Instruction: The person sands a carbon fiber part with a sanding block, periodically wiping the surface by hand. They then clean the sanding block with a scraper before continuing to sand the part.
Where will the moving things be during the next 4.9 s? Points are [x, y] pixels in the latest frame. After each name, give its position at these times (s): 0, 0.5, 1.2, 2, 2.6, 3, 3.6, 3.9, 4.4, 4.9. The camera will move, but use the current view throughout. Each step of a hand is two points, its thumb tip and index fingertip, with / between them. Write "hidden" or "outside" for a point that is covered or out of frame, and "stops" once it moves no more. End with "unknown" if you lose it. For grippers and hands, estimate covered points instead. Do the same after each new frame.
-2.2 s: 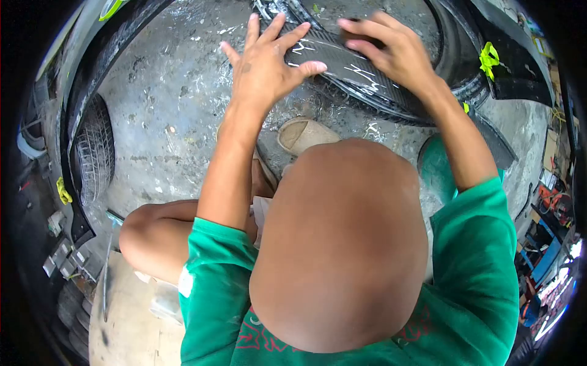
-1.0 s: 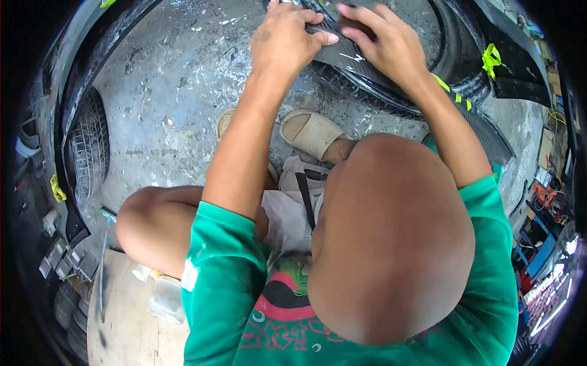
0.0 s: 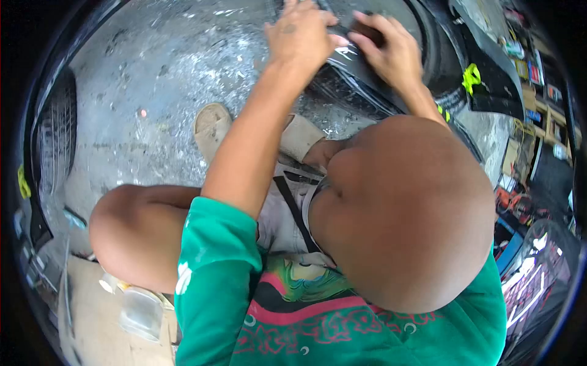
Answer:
long curved carbon fiber part: [376, 75] [384, 82] [392, 89] [389, 88] [398, 99] [401, 98] [399, 94] [392, 79] [388, 77] [378, 57]
brown sanding block: [372, 36] [369, 31] [391, 52] [401, 61] hidden hidden [412, 57] [411, 57] [410, 55] hidden
dark gray sandpaper sheet: [360, 29] [353, 23] [379, 44] [387, 51] hidden hidden [408, 50] [408, 50] [405, 49] hidden
left hand: [334, 39]/[328, 23] [338, 42]/[329, 23] [336, 44]/[324, 23] [338, 43]/[327, 21] [337, 40]/[326, 20] [340, 46]/[329, 23] [410, 111]/[407, 79] [310, 12]/outside [347, 39]/[330, 17] [301, 17]/[282, 26]
right hand: [356, 33]/[359, 13] [354, 30]/[355, 14] [375, 48]/[375, 28] [381, 54]/[383, 34] [406, 58]/[412, 48] [406, 59]/[412, 47] [407, 61]/[412, 48] [406, 60]/[411, 48] [404, 52]/[410, 38] [453, 86]/[466, 78]

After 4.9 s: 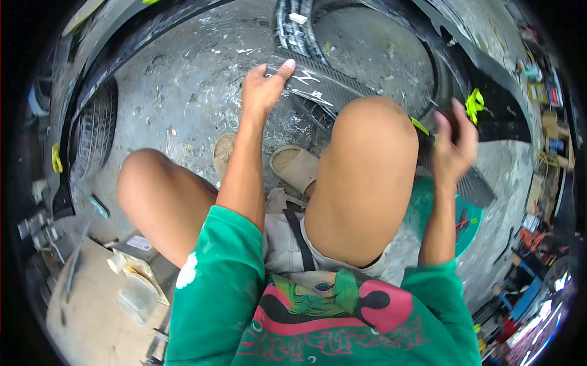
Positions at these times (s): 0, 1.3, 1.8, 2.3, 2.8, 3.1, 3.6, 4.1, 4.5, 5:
long curved carbon fiber part: [367, 92] [358, 103] [366, 110] [320, 72] [319, 72] [318, 75] [317, 75] [336, 81] [400, 124] [409, 138]
brown sanding block: hidden [348, 70] [356, 78] [335, 62] [340, 66] [328, 56] [333, 63] [339, 37] [451, 48] [382, 95]
dark gray sandpaper sheet: hidden [335, 65] [344, 71] [324, 59] [328, 61] [317, 53] [321, 60] [325, 32] outside [356, 52]
left hand: [292, 60]/[281, 68] [292, 61]/[290, 72] [293, 63]/[285, 69] [294, 61]/[278, 64] [298, 61]/[291, 71] [296, 60]/[283, 65] [293, 62]/[287, 72] [297, 61]/[289, 68] [282, 45]/[265, 47] [340, 63]/[321, 28]
right hand: [440, 113]/[453, 101] [336, 70]/[329, 50] [338, 75]/[334, 55] [320, 60]/[319, 42] [327, 68]/[324, 48] [315, 58]/[313, 38] [320, 64]/[314, 42] [320, 42]/[320, 19] outside [370, 19]/[346, 18]

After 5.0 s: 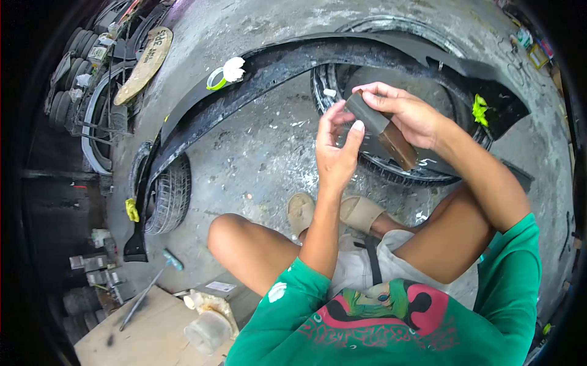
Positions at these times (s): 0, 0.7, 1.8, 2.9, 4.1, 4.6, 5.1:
brown sanding block: [389, 135] [395, 123] [407, 145] [397, 155] [401, 158] [393, 157] [396, 122]
dark gray sandpaper sheet: [367, 113] [326, 114] [353, 123] [370, 124] [378, 133] [377, 122] [385, 116]
left hand: [360, 123]/[344, 104] [326, 122]/[316, 111] [334, 131]/[325, 111] [358, 127]/[348, 113] [368, 138]/[341, 109] [363, 136]/[344, 114] [370, 128]/[354, 113]
right hand: [365, 92]/[355, 93] [373, 86]/[366, 109] [376, 110]/[373, 104] [396, 98]/[367, 113] [385, 117]/[366, 113] [370, 129]/[363, 100] [379, 128]/[373, 105]

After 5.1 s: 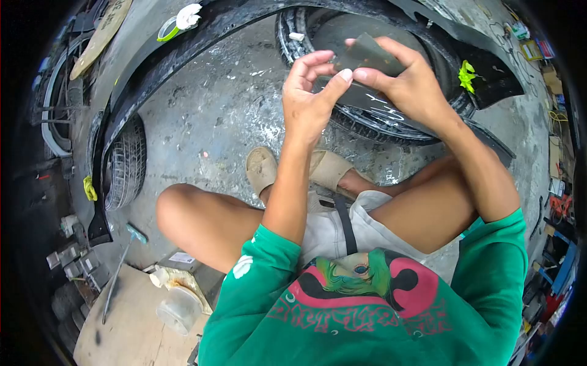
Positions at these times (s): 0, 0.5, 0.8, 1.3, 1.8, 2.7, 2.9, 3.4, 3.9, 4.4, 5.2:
long curved carbon fiber part: [385, 102] [390, 103] [385, 97] [371, 89] [348, 85] [366, 92] [377, 96] [379, 94] [377, 96] [374, 98] [378, 94]
brown sanding block: [381, 66] [493, 191] [470, 193] [389, 70] [339, 60] [343, 58] [355, 63] [385, 70] [384, 73] [355, 63] [361, 67]
dark gray sandpaper sheet: [367, 57] [492, 185] [467, 149] [379, 68] [329, 59] [333, 57] [344, 61] [373, 69] [372, 71] [345, 61] [348, 66]
left hand: [346, 71]/[325, 54] [313, 79]/[302, 78] [314, 81]/[300, 78] [323, 76]/[293, 68] [328, 79]/[302, 73] [327, 76]/[298, 70] [328, 78]/[299, 69] [327, 78]/[301, 71] [323, 77]/[296, 70] [326, 78]/[302, 69] [323, 77]/[304, 69]
right hand: [359, 70]/[353, 44] [484, 189]/[491, 181] [462, 191]/[468, 181] [376, 73]/[374, 53] [327, 65]/[319, 48] [330, 64]/[325, 50] [343, 71]/[335, 53] [368, 75]/[362, 57] [372, 79]/[365, 61] [346, 70]/[337, 52] [347, 71]/[335, 53]

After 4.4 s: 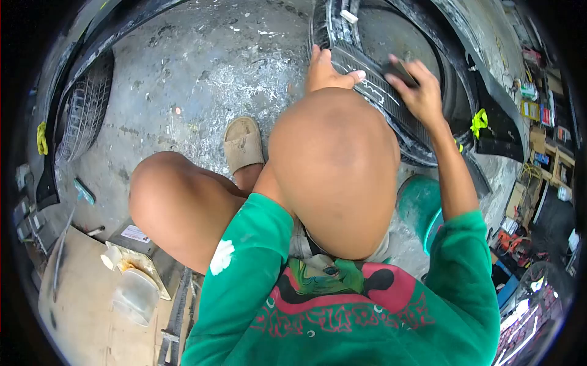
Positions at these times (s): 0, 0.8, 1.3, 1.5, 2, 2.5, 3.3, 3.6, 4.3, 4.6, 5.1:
long curved carbon fiber part: [404, 114] [408, 113] [408, 116] [400, 112] [407, 115] [407, 117] [411, 120] [399, 114] [411, 118] [411, 125] [416, 123]
brown sanding block: [404, 75] [408, 82] [393, 66] [363, 46] [383, 62] [391, 66] [393, 70] [366, 44] [417, 91] [405, 78] [419, 92]
dark gray sandpaper sheet: [394, 69] [395, 74] [383, 60] [351, 41] [372, 55] [380, 59] [382, 64] [354, 39] [407, 84] [395, 71] [409, 84]
right hand: [390, 77]/[391, 56] [391, 78]/[388, 56] [379, 67]/[378, 44] [353, 49]/[349, 29] [373, 65]/[373, 44] [374, 62]/[371, 41] [379, 71]/[378, 49] [357, 48]/[356, 28] [403, 90]/[408, 74] [389, 79]/[391, 58] [406, 91]/[408, 72]

